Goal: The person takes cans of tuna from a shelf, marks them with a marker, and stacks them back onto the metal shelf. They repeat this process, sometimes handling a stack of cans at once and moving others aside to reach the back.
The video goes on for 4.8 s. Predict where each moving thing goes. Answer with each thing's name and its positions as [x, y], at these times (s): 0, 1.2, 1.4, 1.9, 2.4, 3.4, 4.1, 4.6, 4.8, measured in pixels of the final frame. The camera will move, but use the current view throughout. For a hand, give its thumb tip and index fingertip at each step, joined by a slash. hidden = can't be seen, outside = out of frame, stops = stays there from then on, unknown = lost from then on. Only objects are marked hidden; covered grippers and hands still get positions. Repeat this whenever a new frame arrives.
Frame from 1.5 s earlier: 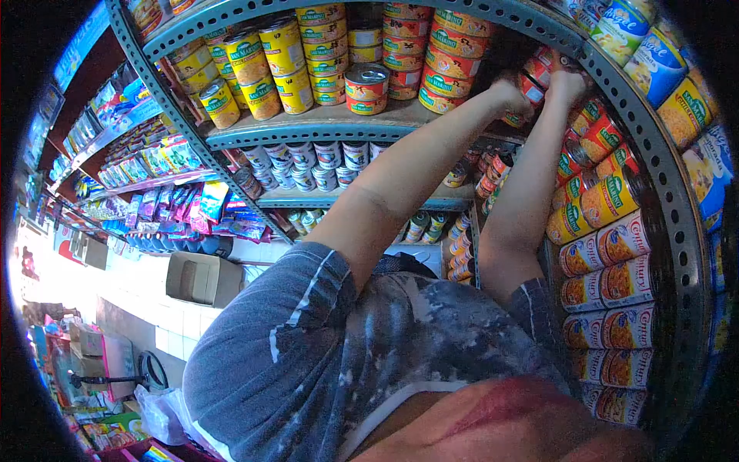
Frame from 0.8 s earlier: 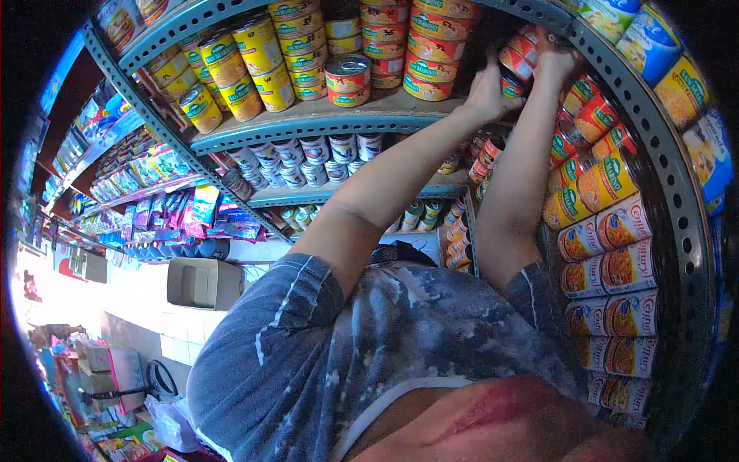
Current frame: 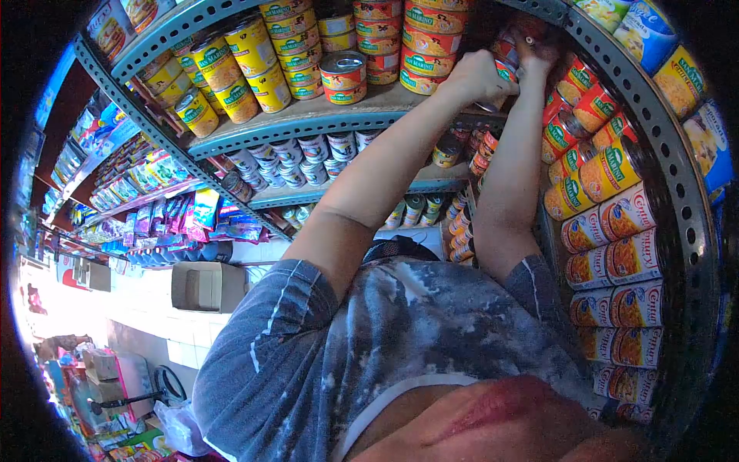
marker pen: hidden [448, 167] [441, 190] [413, 219] [320, 232] [357, 171] [384, 197] stops
stack of two orange tuna cans: [503, 81] [416, 142] [407, 162] [332, 180] [310, 187] [319, 144] [348, 158] stops
tall stack of red-orange tuna cans: [510, 44] [452, 63] stops
left hand: [518, 93]/[486, 76] [372, 105]/[413, 107] [368, 127]/[406, 127] [292, 147]/[354, 150] [275, 153]/[315, 155] [286, 115]/[333, 118] [312, 123]/[350, 123] stops
right hand: [515, 24]/[541, 17] [448, 134]/[465, 107] [432, 167]/[449, 134] [430, 249]/[434, 152] [299, 197]/[316, 191] [335, 137]/[351, 131] [344, 150]/[357, 151] [345, 146]/[354, 147] [347, 144]/[354, 148]

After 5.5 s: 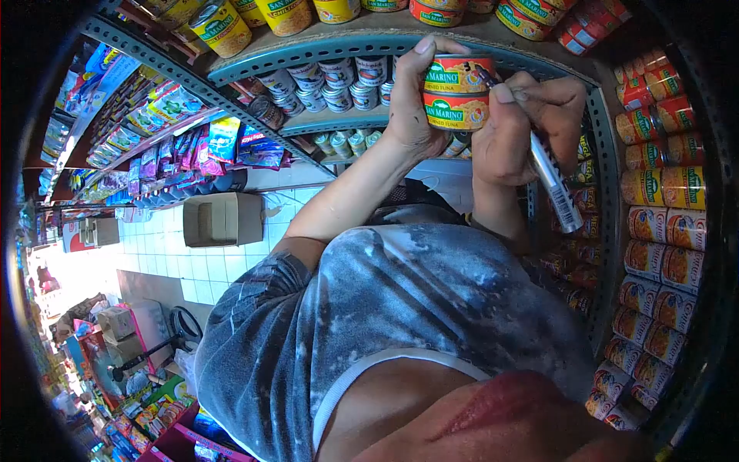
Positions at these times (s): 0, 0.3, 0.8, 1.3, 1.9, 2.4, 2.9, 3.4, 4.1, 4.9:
marker pen: [544, 165] [535, 161] [533, 159] [541, 185] [539, 188] [539, 190] [533, 183] [558, 191] [610, 175] [610, 124]
stack of two orange tuna cans: [457, 92] [452, 92] [449, 92] [444, 78] [449, 81] [445, 79] [441, 77] [440, 70] [431, 4] outside
left hand: [415, 42]/[460, 51] [401, 40]/[460, 47] [404, 41]/[452, 50] [389, 25]/[453, 32] [395, 28]/[461, 38] [388, 24]/[456, 33] [386, 23]/[452, 30] [389, 20]/[460, 32] [487, 25]/outside outside
right hand: [502, 93]/[511, 99] [489, 88]/[499, 97] [494, 87]/[502, 94] [498, 116]/[513, 119] [487, 118]/[505, 125] [494, 119]/[509, 124] [484, 111]/[499, 119] [531, 125]/[557, 131] [621, 150]/[621, 128] [610, 89]/[604, 76]

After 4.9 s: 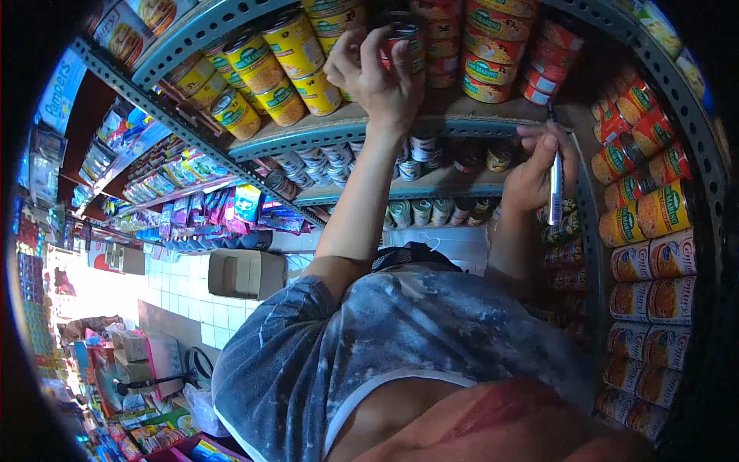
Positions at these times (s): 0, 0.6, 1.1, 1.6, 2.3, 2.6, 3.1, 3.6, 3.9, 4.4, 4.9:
marker pen: [555, 171] [567, 91] [589, 108] [592, 120] [603, 113] stops
tall stack of red-orange tuna cans: [551, 62] [554, 58] [553, 73] [557, 69] [567, 67] stops
left hand: [405, 44]/[384, 31] [491, 99]/[495, 87] [544, 93]/[535, 61] [563, 86]/[553, 51] [566, 54]/[565, 30] [570, 53]/[567, 32] [570, 50]/[565, 37] [570, 49]/[565, 36] [571, 49]/[567, 36] [567, 50]/[570, 35] [561, 51]/[567, 35]
right hand: [548, 135]/[545, 123] [533, 71]/[575, 66] [556, 98]/[577, 74] [575, 96]/[596, 85] [605, 85]/[617, 91] [598, 69]/[613, 84] [593, 73]/[608, 85] stops

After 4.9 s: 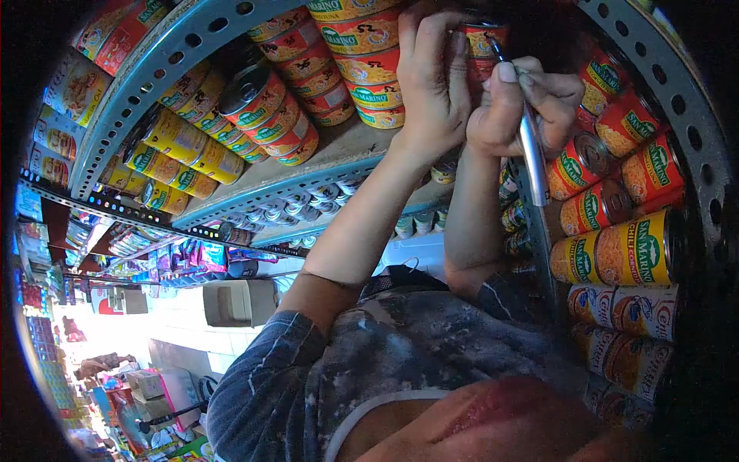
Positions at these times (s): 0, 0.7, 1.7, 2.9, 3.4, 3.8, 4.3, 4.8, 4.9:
marker pen: [529, 133] [527, 128] [523, 131] [526, 144] [523, 143] [525, 144] [529, 144] [532, 145] [535, 147]
right hand: [510, 67]/[525, 79] [501, 62]/[521, 76] [502, 65]/[517, 77] [505, 81]/[521, 91] [507, 77]/[519, 88] [503, 79]/[516, 90] [514, 80]/[528, 91] stops

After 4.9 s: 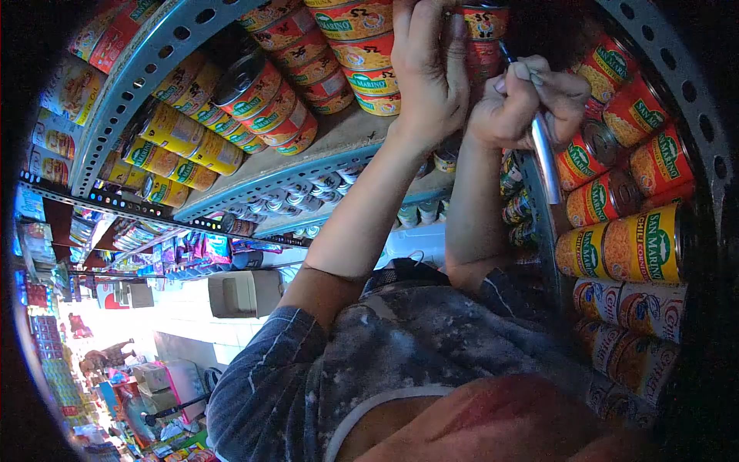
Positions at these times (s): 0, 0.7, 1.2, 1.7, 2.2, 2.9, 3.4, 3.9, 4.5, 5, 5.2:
marker pen: [540, 134] [532, 142] [526, 146] [539, 143] [533, 147] [526, 143] [525, 142] [535, 157] [536, 162] [525, 166] [531, 167]
left hand: [453, 16]/outside [454, 29]/outside [482, 41]/outside [450, 35]/outside [460, 37]/outside [451, 46]/outside stops
right hand: [520, 68]/[538, 78] [514, 80]/[527, 90] [509, 85]/[518, 92] [522, 83]/[537, 96] [514, 85]/[529, 97] [502, 80]/[510, 87] [501, 79]/[513, 88] [506, 79]/[518, 89] [516, 89]/[525, 101] [503, 96]/[518, 105] [513, 97]/[523, 107]

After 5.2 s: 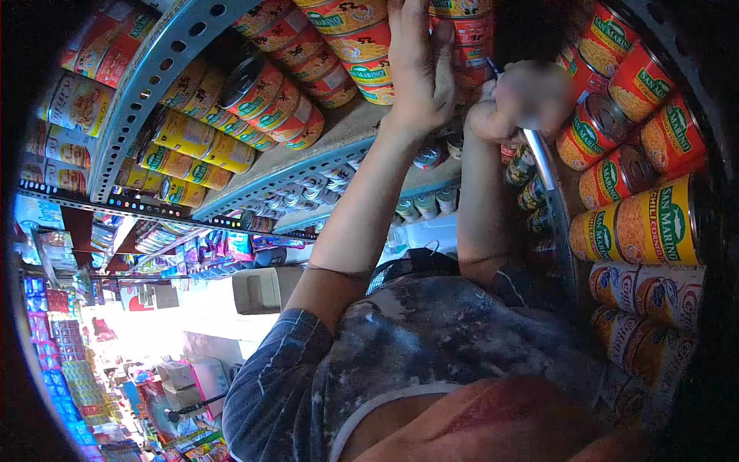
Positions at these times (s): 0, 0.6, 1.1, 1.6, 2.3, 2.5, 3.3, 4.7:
marker pen: [536, 146] [557, 131] [545, 118] [541, 131] [548, 121] [557, 123] [533, 127] [539, 130]
left hand: [438, 26]/outside [463, 56]/[426, 11] [469, 63]/[416, 32] [479, 82]/[429, 28] [486, 78]/[456, 37] [492, 70]/[447, 27] [489, 76]/[458, 42] [496, 79]/[453, 37]
right hand: [510, 75]/[522, 84] [527, 64]/[541, 77] [528, 65]/[543, 74] [528, 73]/[543, 86] [530, 64]/[545, 78] [543, 65]/[555, 78] [512, 68]/[526, 81] [519, 70]/[531, 83]

